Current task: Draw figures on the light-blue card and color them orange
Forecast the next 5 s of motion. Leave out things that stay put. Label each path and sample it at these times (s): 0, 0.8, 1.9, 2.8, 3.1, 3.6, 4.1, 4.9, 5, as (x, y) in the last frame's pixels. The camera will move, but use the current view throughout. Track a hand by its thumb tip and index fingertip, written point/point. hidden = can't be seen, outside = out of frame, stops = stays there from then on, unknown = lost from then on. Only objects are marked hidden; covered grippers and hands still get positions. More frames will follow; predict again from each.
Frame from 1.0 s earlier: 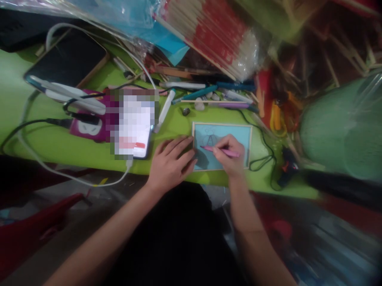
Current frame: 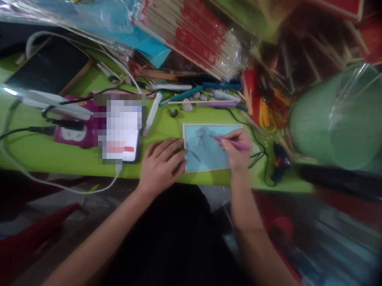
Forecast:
right hand: (221, 138)/(225, 138) (217, 139)/(222, 142) (219, 138)/(224, 141) (224, 139)/(227, 142) (224, 140)/(227, 143) (219, 142)/(224, 145) (221, 141)/(226, 145) (218, 146)/(223, 148) (218, 146)/(223, 148)

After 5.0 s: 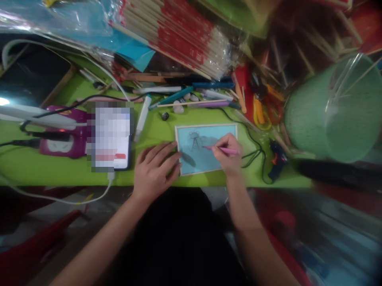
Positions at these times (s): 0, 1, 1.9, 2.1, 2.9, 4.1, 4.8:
pink pen: (221, 149) (230, 147) (222, 147) (223, 147) (227, 147) (223, 144) hidden
right hand: (212, 147)/(218, 150) (221, 143)/(225, 146) (214, 143)/(219, 146) (215, 143)/(220, 146) (220, 141)/(224, 145) (215, 141)/(220, 143) unknown

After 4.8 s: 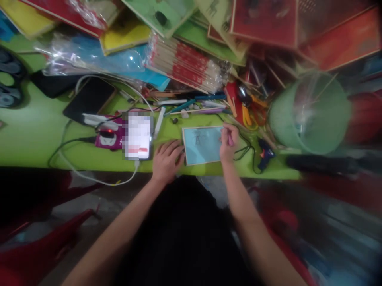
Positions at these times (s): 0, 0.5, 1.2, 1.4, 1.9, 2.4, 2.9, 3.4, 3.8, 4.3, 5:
pink pen: hidden hidden (224, 136) (218, 142) (213, 143) (211, 143) stops
left hand: (182, 152)/(185, 147) (182, 150)/(184, 147) (186, 170)/(188, 166) (194, 173)/(197, 169) (196, 168)/(197, 168) (196, 166)/(196, 165) (197, 165)/(197, 163) stops

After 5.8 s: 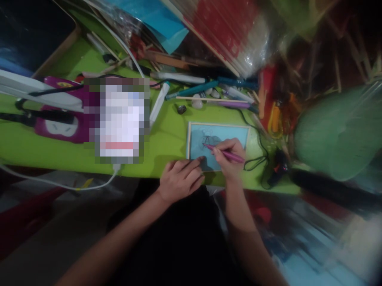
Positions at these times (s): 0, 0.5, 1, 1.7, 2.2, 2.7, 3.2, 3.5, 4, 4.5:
pink pen: (225, 153) (223, 154) (225, 154) (224, 156) (241, 145) (233, 145) stops
right hand: (213, 149)/(218, 149) (211, 149)/(216, 149) (213, 150)/(219, 151) (211, 151)/(216, 152) (231, 143)/(234, 138) (222, 142)/(225, 143) stops

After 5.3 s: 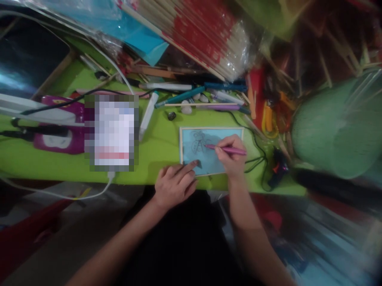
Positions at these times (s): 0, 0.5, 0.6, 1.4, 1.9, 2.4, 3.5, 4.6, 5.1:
pink pen: (227, 149) (226, 151) (226, 150) (226, 151) (226, 151) (240, 146) (235, 139) (212, 167) (201, 175)
left hand: (195, 177)/(196, 176) (196, 177)/(195, 176) (196, 177)/(195, 176) (197, 177)/(195, 175) (196, 176)/(195, 175) (195, 177)/(195, 176) (187, 160)/(185, 157) (204, 167)/(198, 165) (190, 175)/(187, 173)
right hand: (215, 147)/(219, 148) (214, 149)/(218, 149) (213, 149)/(218, 149) (214, 150)/(218, 151) (214, 150)/(218, 151) (229, 144)/(232, 145) (241, 136)/(232, 136) (231, 161)/(230, 164) (220, 167)/(219, 174)

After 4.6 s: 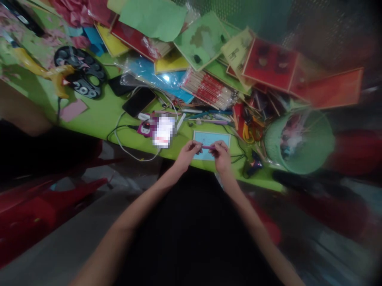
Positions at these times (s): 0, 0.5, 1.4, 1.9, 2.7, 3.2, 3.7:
pink pen: (207, 148) (201, 151) (198, 112) stops
left hand: (202, 145)/(200, 147) (196, 147)/(195, 149) (192, 151)/(192, 144) (191, 148)/(191, 141) (191, 139)/(194, 131) stops
right hand: (214, 145)/(214, 148) (209, 147)/(209, 151) (195, 109)/(201, 108) (230, 141)/(229, 138) (230, 146)/(229, 140) (231, 149)/(229, 146) (223, 148)/(226, 138)

